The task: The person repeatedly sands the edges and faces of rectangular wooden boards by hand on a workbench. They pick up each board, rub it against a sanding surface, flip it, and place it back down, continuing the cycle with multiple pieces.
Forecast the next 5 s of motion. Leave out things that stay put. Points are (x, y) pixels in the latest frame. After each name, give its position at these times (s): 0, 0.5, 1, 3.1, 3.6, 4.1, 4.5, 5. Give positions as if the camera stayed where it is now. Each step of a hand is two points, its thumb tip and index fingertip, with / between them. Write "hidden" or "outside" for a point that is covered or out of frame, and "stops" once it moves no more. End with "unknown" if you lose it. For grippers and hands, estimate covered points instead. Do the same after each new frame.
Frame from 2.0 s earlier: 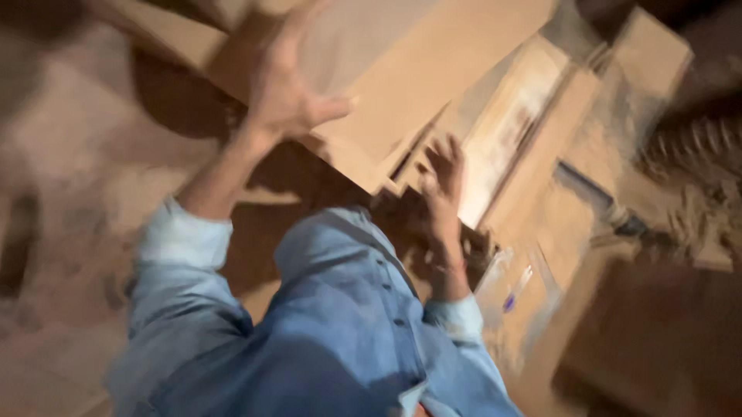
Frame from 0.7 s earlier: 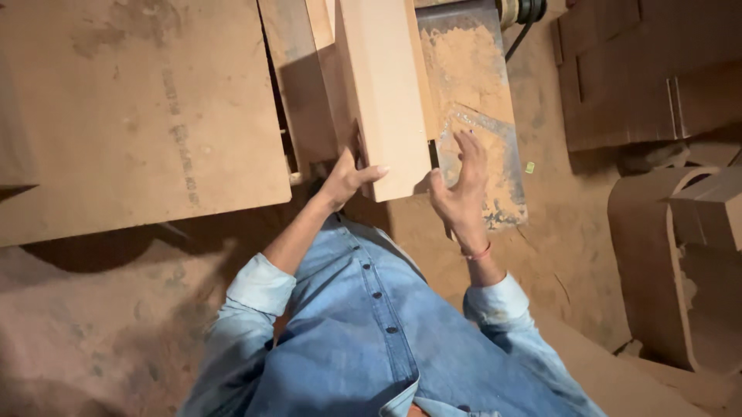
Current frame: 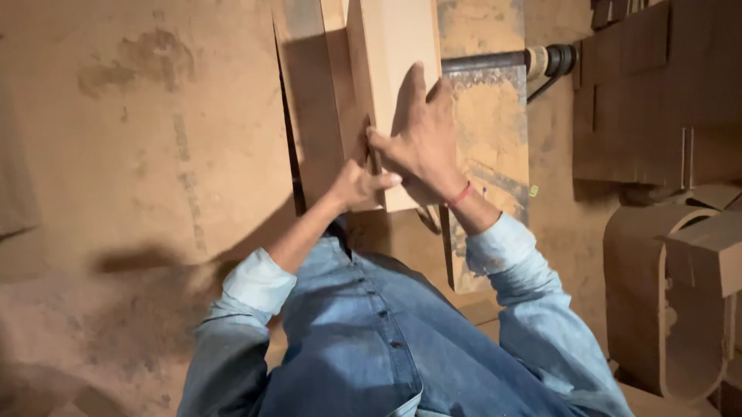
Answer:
rectangular light-brown wooden box: (394, 93) (385, 2) outside (416, 6) (405, 146) (418, 207) (422, 175) (407, 63)
left hand: (396, 179)/(369, 116) (378, 10)/outside (384, 40)/outside (388, 52)/outside (357, 171)/(367, 122) (416, 276)/(392, 210) (417, 238)/(390, 171) (396, 90)/(370, 32)
right hand: (369, 135)/(425, 60) outside outside unknown

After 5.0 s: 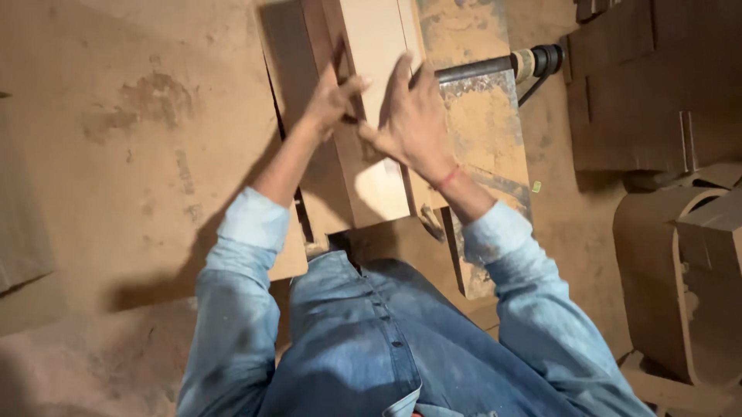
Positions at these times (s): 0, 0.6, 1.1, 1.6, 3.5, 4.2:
rectangular light-brown wooden box: (377, 58) outside (383, 68) (422, 173) (399, 69) (298, 267)
left hand: (369, 85)/(341, 35) outside (379, 122)/(331, 36) (407, 262)/(373, 199) (390, 145)/(367, 80) (252, 322)/(226, 306)
right hand: (354, 128)/(413, 55) (346, 17)/outside (372, 146)/(433, 100) (405, 265)/(457, 247) (377, 83)/(431, 2) (281, 373)/(259, 357)

